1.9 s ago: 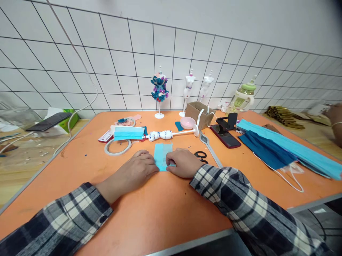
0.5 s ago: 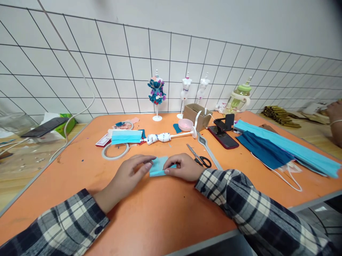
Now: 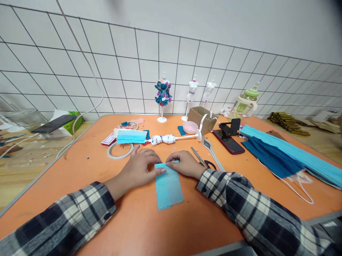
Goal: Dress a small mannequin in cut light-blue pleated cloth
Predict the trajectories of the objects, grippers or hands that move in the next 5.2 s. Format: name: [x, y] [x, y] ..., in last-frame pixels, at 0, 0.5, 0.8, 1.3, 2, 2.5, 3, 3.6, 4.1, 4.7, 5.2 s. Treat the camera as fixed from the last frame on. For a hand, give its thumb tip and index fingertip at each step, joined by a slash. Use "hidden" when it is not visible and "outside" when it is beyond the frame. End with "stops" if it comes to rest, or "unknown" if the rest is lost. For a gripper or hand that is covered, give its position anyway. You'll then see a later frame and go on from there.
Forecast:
small light-blue cloth piece: [168, 186] [170, 183] [169, 182] [168, 180] [167, 179] [163, 180] [160, 181] [156, 163] [162, 161] stops
left hand: [166, 167]/[163, 165] [160, 164]/[159, 165] [158, 164]/[158, 166] [157, 164]/[159, 167] [152, 166]/[157, 172] [159, 160]/[159, 154] [160, 165]/[156, 167] [145, 144]/[146, 140] [167, 184]/[160, 169] [164, 172]/[159, 171] [159, 166]/[159, 164]
right hand: [167, 164]/[165, 165] [167, 162]/[165, 163] [167, 163]/[165, 161] [171, 163]/[167, 162] [178, 163]/[171, 166] [169, 165]/[169, 165] [165, 168]/[163, 161] [168, 167]/[166, 169] stops

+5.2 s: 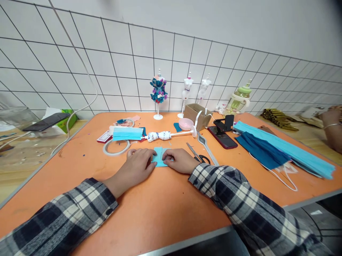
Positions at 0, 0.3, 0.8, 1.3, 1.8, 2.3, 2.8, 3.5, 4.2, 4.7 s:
small light-blue cloth piece: [159, 157] [160, 157] [160, 154] [161, 159] [163, 176] [161, 172] [162, 170] [163, 171] [163, 172] [160, 173]
left hand: [155, 162]/[154, 159] [156, 164]/[157, 169] [158, 165]/[158, 166] [156, 159]/[156, 161] [158, 160]/[159, 158] [155, 163]/[154, 165] [153, 162]/[156, 162] [152, 163]/[156, 169] [158, 163]/[160, 160] [158, 165]/[156, 165]

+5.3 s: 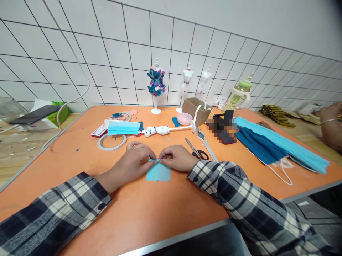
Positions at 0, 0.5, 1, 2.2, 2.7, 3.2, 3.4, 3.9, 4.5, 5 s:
small light-blue cloth piece: [158, 170] [152, 160] [157, 160] [159, 159] [158, 157] [159, 159] [161, 157] [157, 156] [161, 165] [158, 164]
left hand: [156, 160]/[154, 161] [143, 142]/[144, 139] [157, 167]/[155, 168] [155, 167]/[156, 168] [153, 164]/[156, 166] [154, 164]/[156, 162] [154, 160]/[156, 160] [153, 155]/[154, 156] [158, 162]/[159, 161] [152, 162]/[156, 162]
right hand: [160, 162]/[159, 161] [157, 165]/[158, 166] [162, 164]/[160, 162] [165, 159]/[163, 159] [162, 165]/[160, 161] [164, 161]/[162, 161] [159, 166]/[160, 157] [161, 155]/[159, 155] [162, 160]/[161, 161] [164, 160]/[161, 159]

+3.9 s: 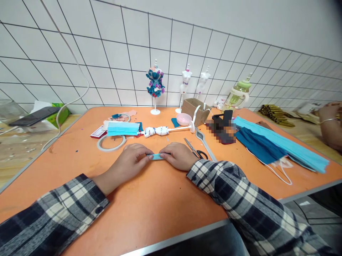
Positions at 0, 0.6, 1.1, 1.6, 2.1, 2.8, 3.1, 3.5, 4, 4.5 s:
small light-blue cloth piece: [157, 156] [160, 166] [157, 165] [158, 166] [160, 165] [157, 164] [157, 158] [154, 158] [156, 160] [158, 161]
left hand: [152, 155]/[153, 157] [157, 163]/[158, 161] [151, 162]/[155, 162] [149, 162]/[155, 165] [152, 166]/[155, 169] [153, 163]/[151, 164] [151, 158]/[154, 156] [152, 165]/[156, 156] [152, 163]/[154, 164] [151, 160]/[156, 161]
right hand: [160, 155]/[158, 156] [161, 160]/[160, 161] [164, 160]/[160, 160] [165, 160]/[161, 163] [159, 159]/[161, 155] [160, 164]/[158, 161] [161, 158]/[159, 158] [162, 157]/[162, 159] [162, 162]/[160, 161] [162, 158]/[161, 158]

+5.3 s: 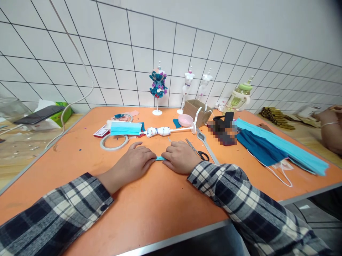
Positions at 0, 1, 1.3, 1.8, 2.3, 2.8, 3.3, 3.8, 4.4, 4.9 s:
small light-blue cloth piece: [160, 159] [165, 139] [155, 148] [128, 101] [155, 86] [163, 91] [158, 90] [159, 90] [154, 84] [155, 86]
small white mannequin on a stand: [165, 131] [166, 131] [164, 132] [128, 95] [133, 84] [146, 99] [144, 97] [146, 100] [147, 103] [143, 104]
left hand: [154, 159]/[156, 161] [156, 137]/[157, 129] [144, 134]/[153, 128] [125, 90]/[145, 96] [136, 80]/[148, 94] [150, 102]/[146, 110] [147, 95]/[151, 96] [146, 96]/[151, 98] [153, 95]/[154, 98] [151, 97]/[152, 99]
right hand: [163, 161]/[166, 159] [172, 139]/[170, 138] [164, 149]/[162, 147] [124, 103]/[127, 116] [159, 98]/[156, 98] [157, 106]/[162, 111] [158, 106]/[161, 110] [157, 106]/[159, 109] [152, 99]/[155, 103] [150, 97]/[152, 101]

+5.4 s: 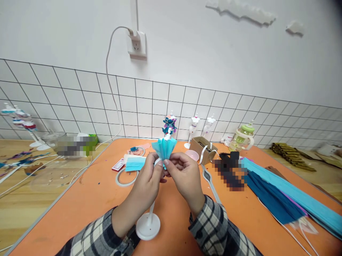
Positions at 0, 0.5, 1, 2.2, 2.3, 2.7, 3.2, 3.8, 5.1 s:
small light-blue cloth piece: [164, 149] [167, 148] [165, 147] [153, 161] [155, 163] [167, 162] [163, 161] [158, 161] [157, 158]
small white mannequin on a stand: [160, 168] [160, 169] [163, 173] [151, 178] [153, 182] [158, 181] [156, 179] [156, 184] [155, 178]
left hand: [164, 160]/[167, 156] [167, 158]/[167, 156] [168, 160]/[168, 154] [152, 169]/[155, 170] [152, 170]/[156, 172] [164, 171]/[164, 172] [162, 170]/[162, 169] [159, 171]/[160, 169] [159, 168]/[159, 166]
right hand: [163, 161]/[166, 161] [167, 159]/[169, 163] [168, 157]/[170, 160] [166, 160]/[168, 162] [166, 160]/[168, 163] [167, 161]/[172, 149] [174, 156]/[176, 147] [160, 172]/[158, 155] [167, 160]/[170, 157]

